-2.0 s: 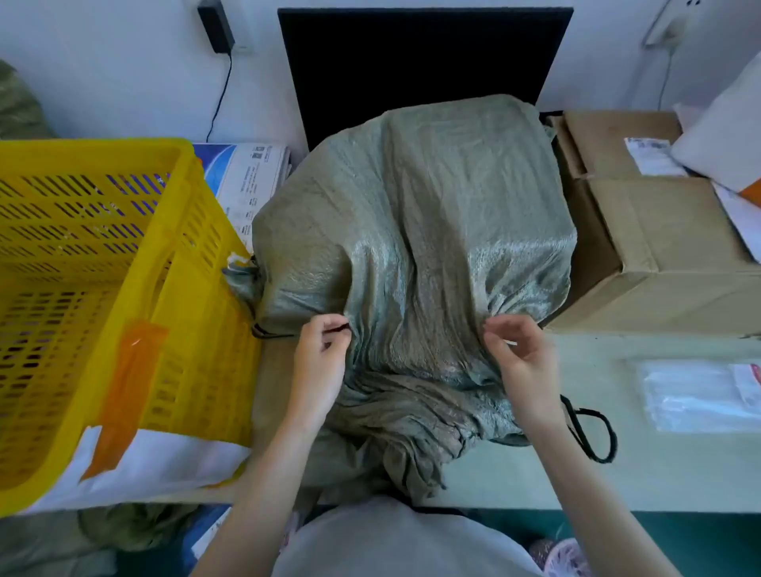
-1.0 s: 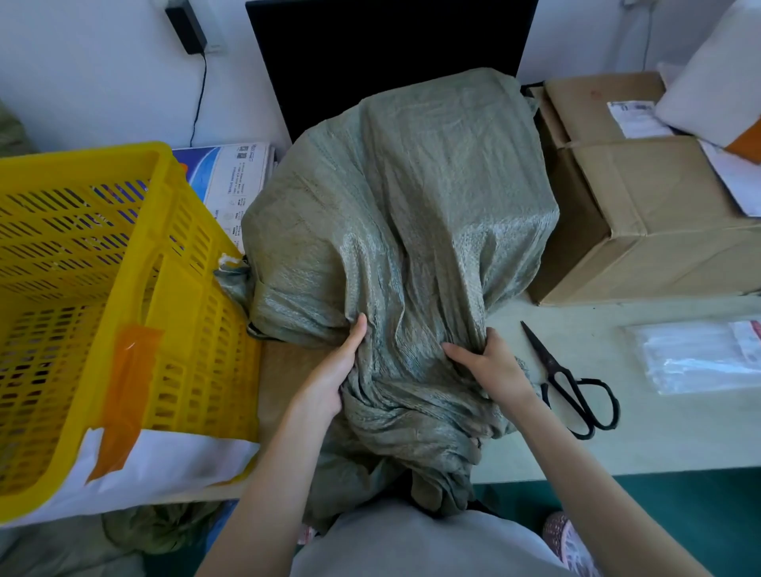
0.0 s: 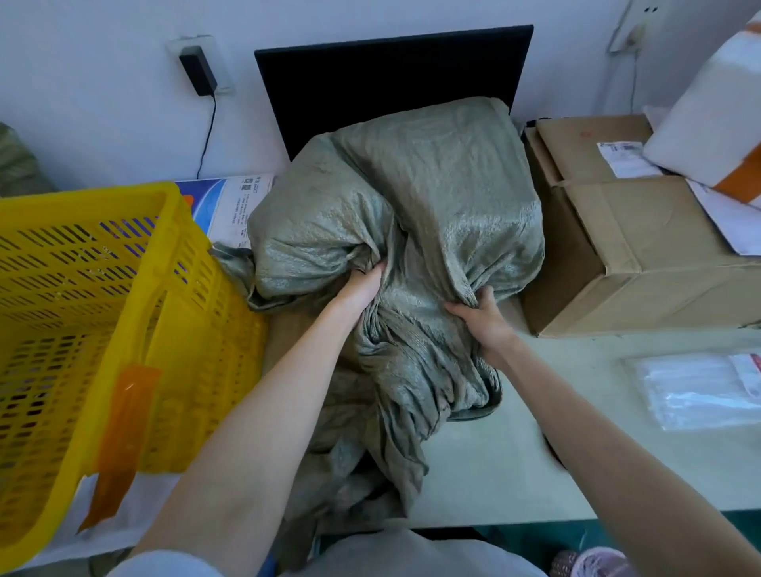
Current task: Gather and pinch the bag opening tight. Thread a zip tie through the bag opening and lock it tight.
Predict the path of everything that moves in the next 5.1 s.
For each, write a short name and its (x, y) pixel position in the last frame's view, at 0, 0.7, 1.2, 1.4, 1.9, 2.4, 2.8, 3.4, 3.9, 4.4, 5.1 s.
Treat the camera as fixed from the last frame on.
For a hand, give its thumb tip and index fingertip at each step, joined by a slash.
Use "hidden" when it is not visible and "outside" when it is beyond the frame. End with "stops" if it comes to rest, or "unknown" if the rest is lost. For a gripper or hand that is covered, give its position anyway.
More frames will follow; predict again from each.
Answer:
green woven sack: (402, 244) (397, 248) (398, 253) (399, 254) (396, 260) (392, 260) (390, 259) (384, 237) (387, 242) (388, 260) (389, 271)
left hand: (373, 251)/(369, 264) (388, 280)/(378, 305) (401, 319)/(404, 319) (403, 299)/(406, 313) (418, 317)/(410, 332) (424, 282)/(429, 316) (445, 310)/(431, 322) (409, 258)/(411, 277) (407, 261)/(420, 273) (432, 312)/(422, 319) (419, 321)/(425, 331)
right hand: (446, 302)/(466, 291) (441, 312)/(459, 305) (434, 323)/(449, 316) (440, 325)/(459, 318) (447, 338)/(462, 330) (440, 355)/(429, 337) (426, 365)/(414, 340) (392, 367)/(411, 325) (450, 337)/(461, 292) (429, 398)/(451, 361) (513, 359)/(511, 344)

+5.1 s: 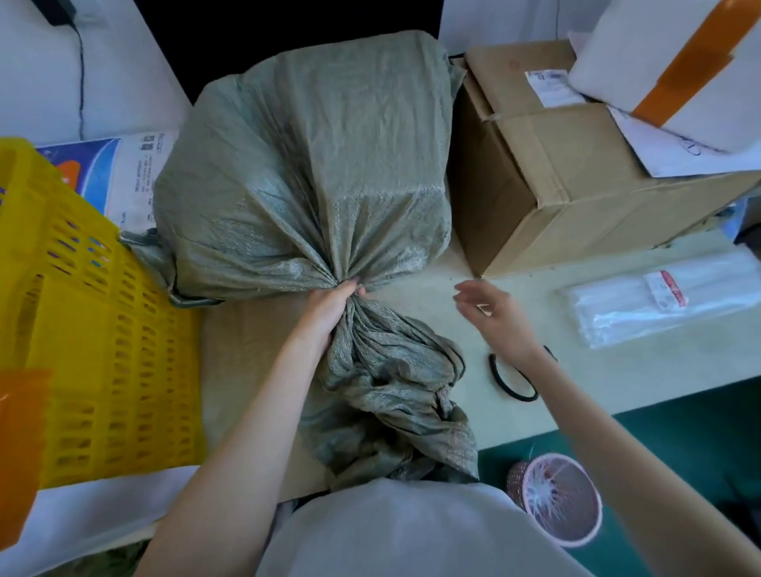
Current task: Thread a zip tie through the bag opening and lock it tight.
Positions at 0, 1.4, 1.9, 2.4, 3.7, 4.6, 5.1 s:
white zip tie: hidden hidden hidden hidden (383, 215) (416, 134) (396, 282)
clear packet of zip ties: (664, 295) (634, 291) (627, 296) (613, 293) stops
left hand: (360, 277)/(368, 286) (367, 274)/(357, 288) (353, 282)/(351, 298) (370, 271)/(362, 282) (363, 275)/(368, 300) (363, 279)/(362, 303) (370, 278)/(370, 303)
right hand: (457, 303)/(454, 289) (519, 301)/(507, 286) (511, 319)/(504, 308) (484, 297)/(475, 280) (486, 190)/(496, 188) (431, 139)/(401, 133) (423, 279)/(414, 297)

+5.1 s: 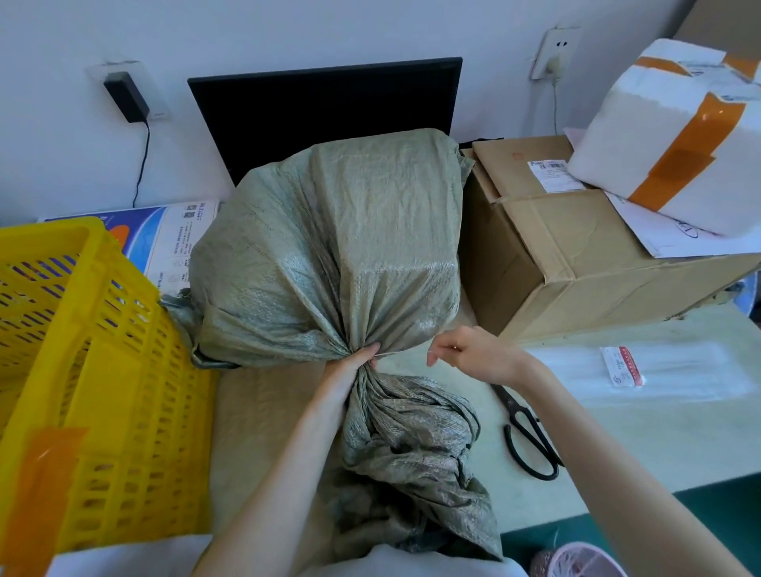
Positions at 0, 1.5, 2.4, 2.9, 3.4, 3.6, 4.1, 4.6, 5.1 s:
green woven sack: (339, 295) (327, 280) stops
white zip tie: (410, 350) (309, 362) (391, 322) (388, 328) (360, 296) stops
left hand: (385, 344)/(384, 368) (303, 352)/(305, 375) (282, 306)/(265, 311) (299, 302)/(309, 302) (342, 295)/(345, 322) (347, 296)/(348, 322) (349, 297)/(348, 322) (349, 296)/(351, 319) (358, 291)/(361, 300)
right hand: (436, 348)/(427, 365) (420, 346)/(435, 362) (431, 296)/(417, 297) (400, 305)/(392, 309) (372, 301)/(376, 312) (371, 302)/(374, 312) (378, 297)/(379, 310) (378, 300)/(378, 313) (367, 305)/(373, 316)

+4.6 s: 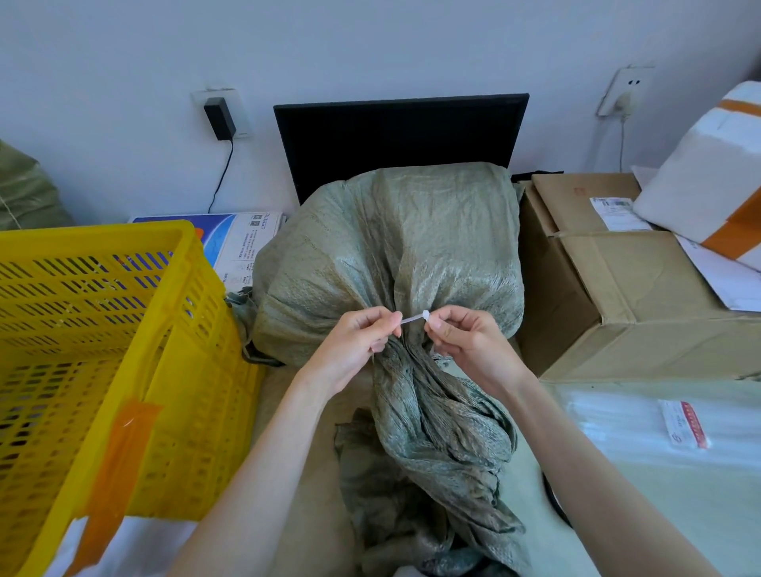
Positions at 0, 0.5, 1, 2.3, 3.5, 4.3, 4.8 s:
white zip tie: (417, 316) (416, 317) (423, 316) (437, 324) (440, 329) (442, 334) (443, 324)
left hand: (402, 314)/(401, 337) (410, 310)/(412, 319) (416, 316)/(418, 317) (404, 341)/(408, 340) (414, 347)/(410, 346) (413, 355)/(409, 357) (412, 363)/(408, 366)
right hand: (429, 321)/(427, 334) (417, 325)/(422, 336) (432, 306)/(431, 326) (531, 291)/(532, 302) (470, 294)/(483, 338) (464, 309)/(468, 351) (509, 404)/(506, 398)

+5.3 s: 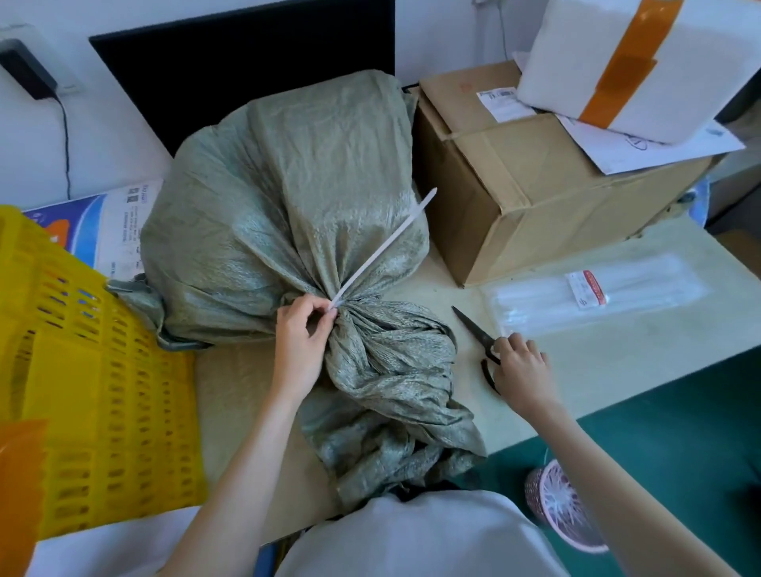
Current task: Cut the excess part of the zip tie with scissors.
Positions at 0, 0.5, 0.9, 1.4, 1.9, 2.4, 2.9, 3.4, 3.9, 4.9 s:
white zip tie: (363, 269) (361, 267) (327, 247) (257, 294) (239, 308) (235, 307) (235, 298) (321, 304) stops
black scissors: (491, 347) (493, 349) (474, 308) (369, 302) (341, 304) (343, 304) (353, 301) (364, 299) (469, 329) (478, 330)
white zip tie tail strip: hidden hidden hidden hidden hidden hidden hidden (186, 304) (262, 317) (355, 308)
left hand: (335, 312)/(334, 313) (334, 313)/(336, 312) (321, 303)/(325, 300) (274, 295)/(280, 289) (237, 307)/(246, 300) (241, 305)/(248, 299) (245, 295)/(255, 290) (218, 295)/(229, 289) (289, 315)/(299, 315) (384, 321)/(394, 325)
right hand: (501, 363)/(500, 348) (502, 367)/(509, 353) (473, 331)/(478, 310) (397, 325)/(390, 294) (376, 328)/(393, 292) (372, 327)/(381, 289) (377, 321)/(395, 288) (380, 310)/(405, 292) (467, 344)/(495, 350) (490, 320)/(478, 311)

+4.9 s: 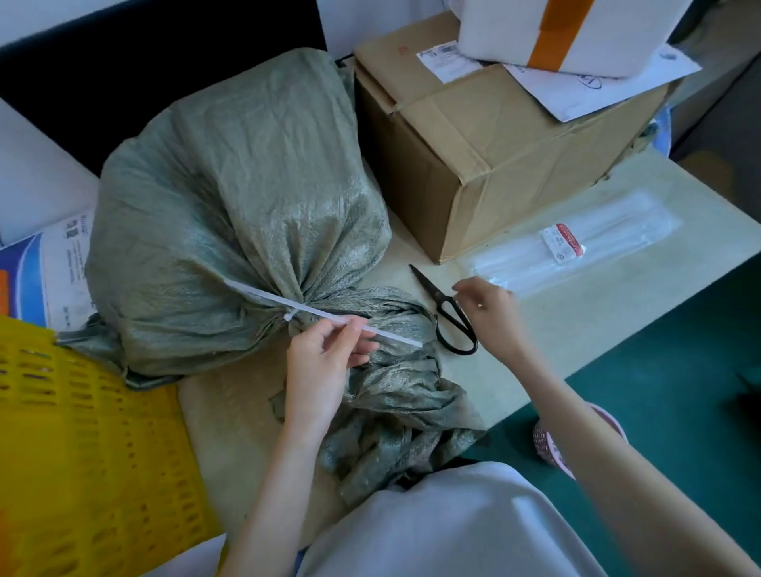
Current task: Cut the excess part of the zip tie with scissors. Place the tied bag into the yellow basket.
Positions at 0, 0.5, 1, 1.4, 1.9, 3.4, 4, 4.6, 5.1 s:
green woven sack: (256, 250) (256, 250) (256, 250) (256, 250) (256, 250) (256, 250) (259, 254) (232, 225) (216, 214)
white zip tie tail strip: (323, 314) (447, 283) (676, 395) (668, 443) hidden hidden hidden hidden hidden
left hand: (356, 322)/(368, 324) (455, 303)/(467, 306) (529, 332)/(543, 344) (553, 344)/(570, 356) (555, 339)/(573, 351) (281, 359)/(271, 347) (313, 359)/(289, 348) (315, 311)/(242, 282) (164, 324)/(175, 281)
right hand: (468, 296)/(455, 288) (501, 330)/(491, 342) (636, 429)/(624, 419) (659, 452)/(648, 451) (664, 451)/(636, 445) (372, 311)/(378, 287) (359, 329)/(356, 324) (270, 252)/(264, 252) (276, 255)/(294, 260)

